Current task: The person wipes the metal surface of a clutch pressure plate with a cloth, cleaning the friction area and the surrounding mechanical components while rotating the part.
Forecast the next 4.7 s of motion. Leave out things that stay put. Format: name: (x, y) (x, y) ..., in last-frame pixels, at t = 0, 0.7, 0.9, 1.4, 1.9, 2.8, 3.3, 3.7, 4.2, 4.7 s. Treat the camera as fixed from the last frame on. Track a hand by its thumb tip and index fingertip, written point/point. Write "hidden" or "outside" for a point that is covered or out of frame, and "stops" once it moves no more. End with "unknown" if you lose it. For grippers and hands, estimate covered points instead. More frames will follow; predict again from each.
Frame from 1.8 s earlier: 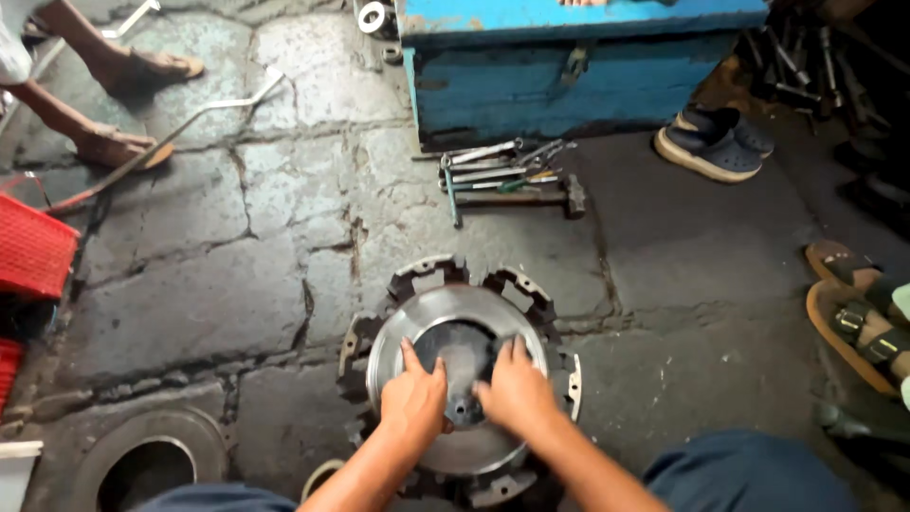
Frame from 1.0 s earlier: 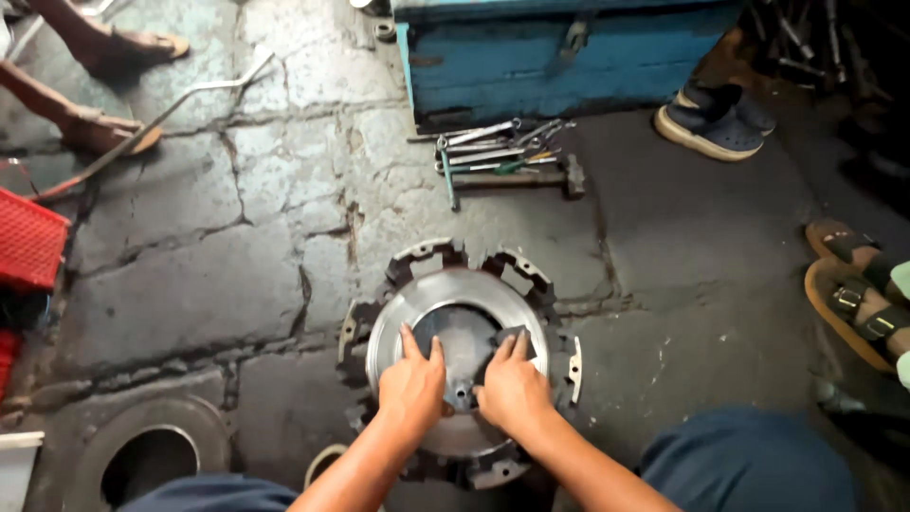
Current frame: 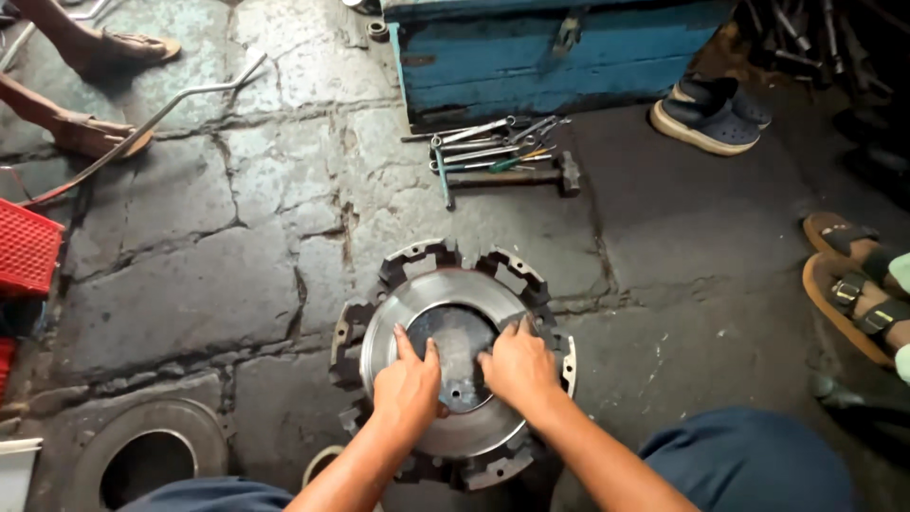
small dark abrasive cloth: (518, 323) (501, 328) (497, 339) (501, 316) (506, 311) (500, 327) (506, 309) (498, 324) (500, 318) (503, 310)
right hand: (481, 365)/(515, 334) (473, 371)/(508, 325) (468, 374)/(510, 322) (470, 363)/(506, 317) (483, 365)/(511, 315) (481, 357)/(508, 319) (485, 360)/(513, 317) (475, 368)/(507, 318) (478, 363)/(509, 311) (485, 356)/(512, 307)

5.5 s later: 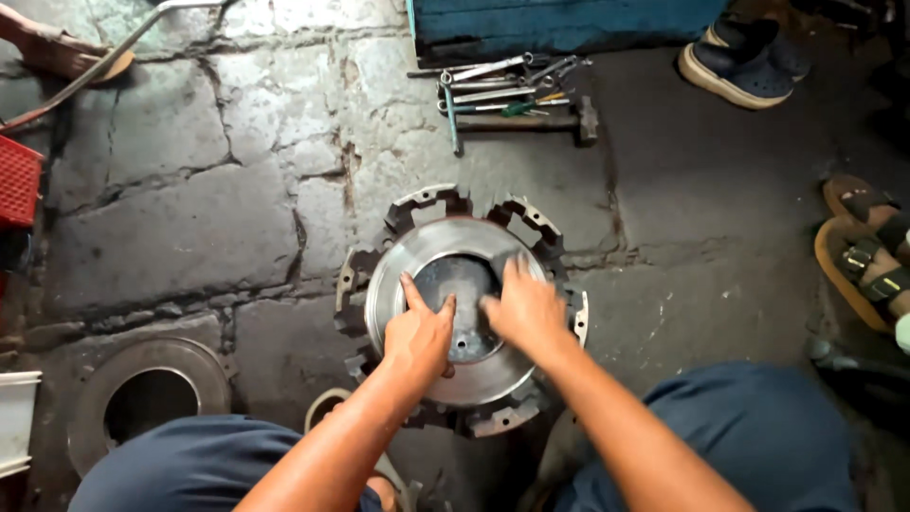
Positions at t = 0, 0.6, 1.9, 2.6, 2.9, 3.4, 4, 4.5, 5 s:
small dark abrasive cloth: (513, 263) (515, 266) (518, 266) (513, 263) (515, 258) (494, 241) (498, 243) (473, 239) (502, 239)
right hand: (482, 307)/(516, 259) (488, 316)/(527, 268) (494, 318)/(527, 260) (482, 329)/(509, 266) (485, 320)/(517, 263) (482, 298)/(510, 233) (476, 300)/(507, 256) (443, 287)/(480, 250) (449, 278)/(490, 245)

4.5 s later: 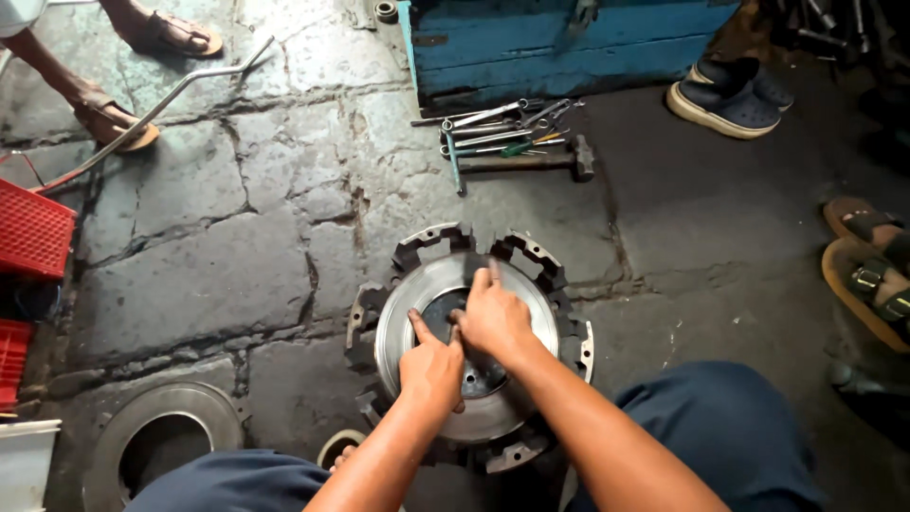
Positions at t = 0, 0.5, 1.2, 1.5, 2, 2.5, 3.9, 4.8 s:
small dark abrasive cloth: (479, 267) (506, 266) (441, 254) (434, 263) (424, 281) (437, 276) (406, 323) (438, 273)
left hand: (455, 411)/(452, 315) (461, 411)/(456, 318) (446, 405)/(453, 323) (389, 319)/(369, 310) (374, 286)/(363, 304) (357, 272)/(356, 297) stops
right hand: (452, 316)/(486, 278) (457, 307)/(496, 273) (463, 321)/(436, 262) (446, 315)/(427, 261) (419, 319)/(419, 272) (411, 316)/(431, 271) (406, 368)/(395, 316) (434, 299)/(426, 278)

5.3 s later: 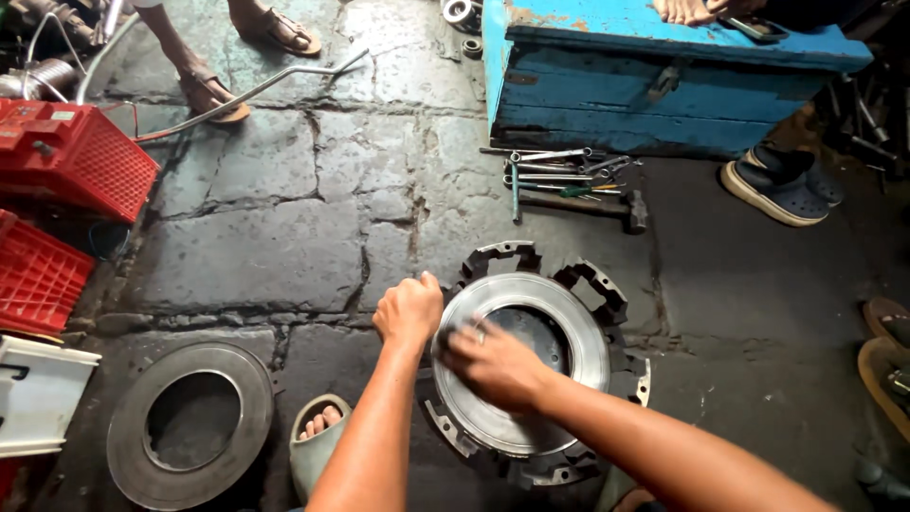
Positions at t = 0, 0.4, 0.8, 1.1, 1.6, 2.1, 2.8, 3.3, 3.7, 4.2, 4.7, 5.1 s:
small dark abrasive cloth: (449, 341) (464, 308) (464, 302) (476, 299) (474, 315) (462, 308) (496, 286) (486, 289) (482, 295) (506, 284) (518, 287) (495, 293)
right hand: (468, 375)/(439, 354) (472, 338)/(460, 322) (466, 335)/(458, 327) (469, 325)/(465, 297) (474, 353)/(465, 318) (476, 350)/(457, 319) (494, 341)/(485, 283) (495, 322)/(471, 291) (492, 328)/(471, 292) (498, 313)/(496, 279) (511, 317)/(512, 275) (492, 331)/(487, 291)

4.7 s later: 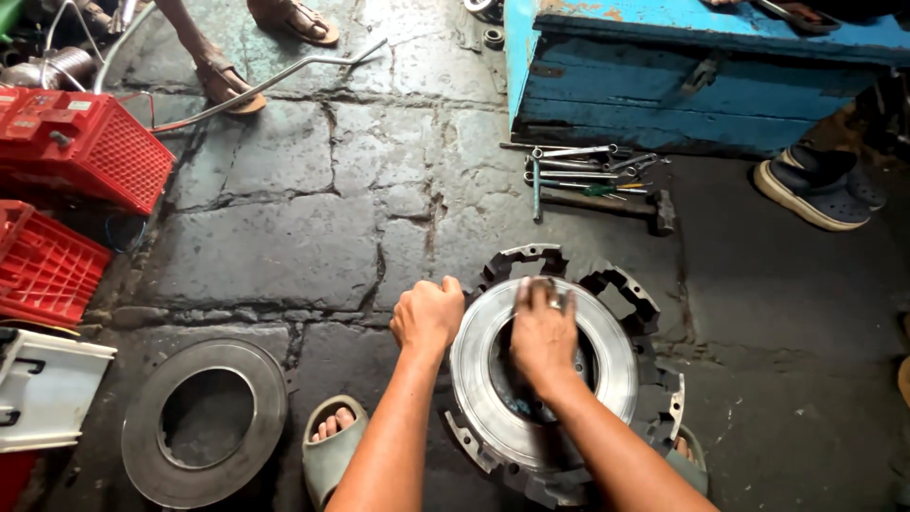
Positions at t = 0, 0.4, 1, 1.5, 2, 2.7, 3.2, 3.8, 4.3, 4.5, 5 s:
small dark abrasive cloth: (533, 292) (509, 297) (477, 329) (487, 311) (482, 320) (479, 321) (490, 313) (503, 301) (539, 320) (540, 308) (533, 316)
right hand: (525, 323)/(527, 279) (505, 337)/(501, 294) (496, 350)/(475, 314) (493, 349)/(470, 309) (497, 360)/(468, 322) (496, 373)/(467, 321) (510, 364)/(473, 308) (515, 359)/(481, 304) (547, 366)/(519, 308) (540, 357)/(523, 296) (531, 340)/(516, 312)

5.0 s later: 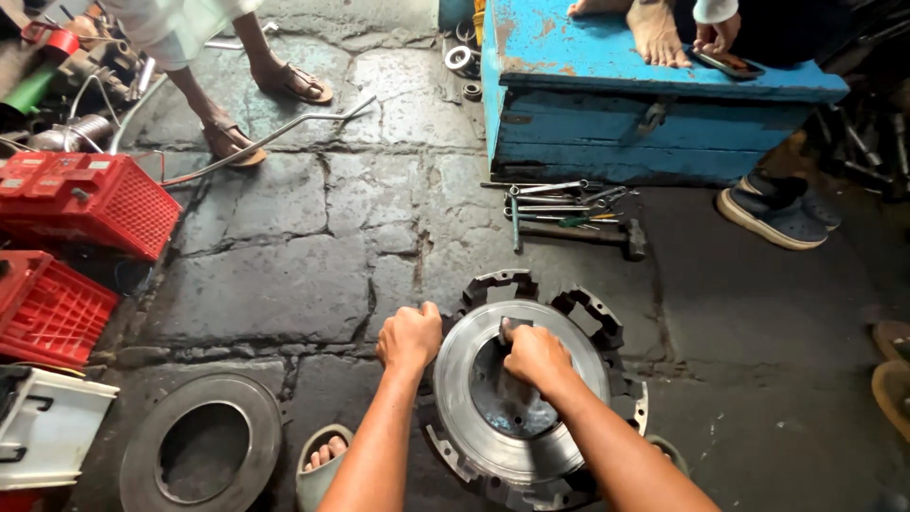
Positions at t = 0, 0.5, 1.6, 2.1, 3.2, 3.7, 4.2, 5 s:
small dark abrasive cloth: (516, 329) (516, 319) (519, 304) (499, 306) (461, 332) (482, 315) (456, 365) (461, 358)
right hand: (515, 350)/(500, 326) (519, 342)/(509, 315) (504, 353)/(505, 300) (500, 348)/(493, 304) (475, 366)/(455, 340) (478, 337)/(475, 313) (470, 390)/(456, 364) (474, 383)/(458, 354)

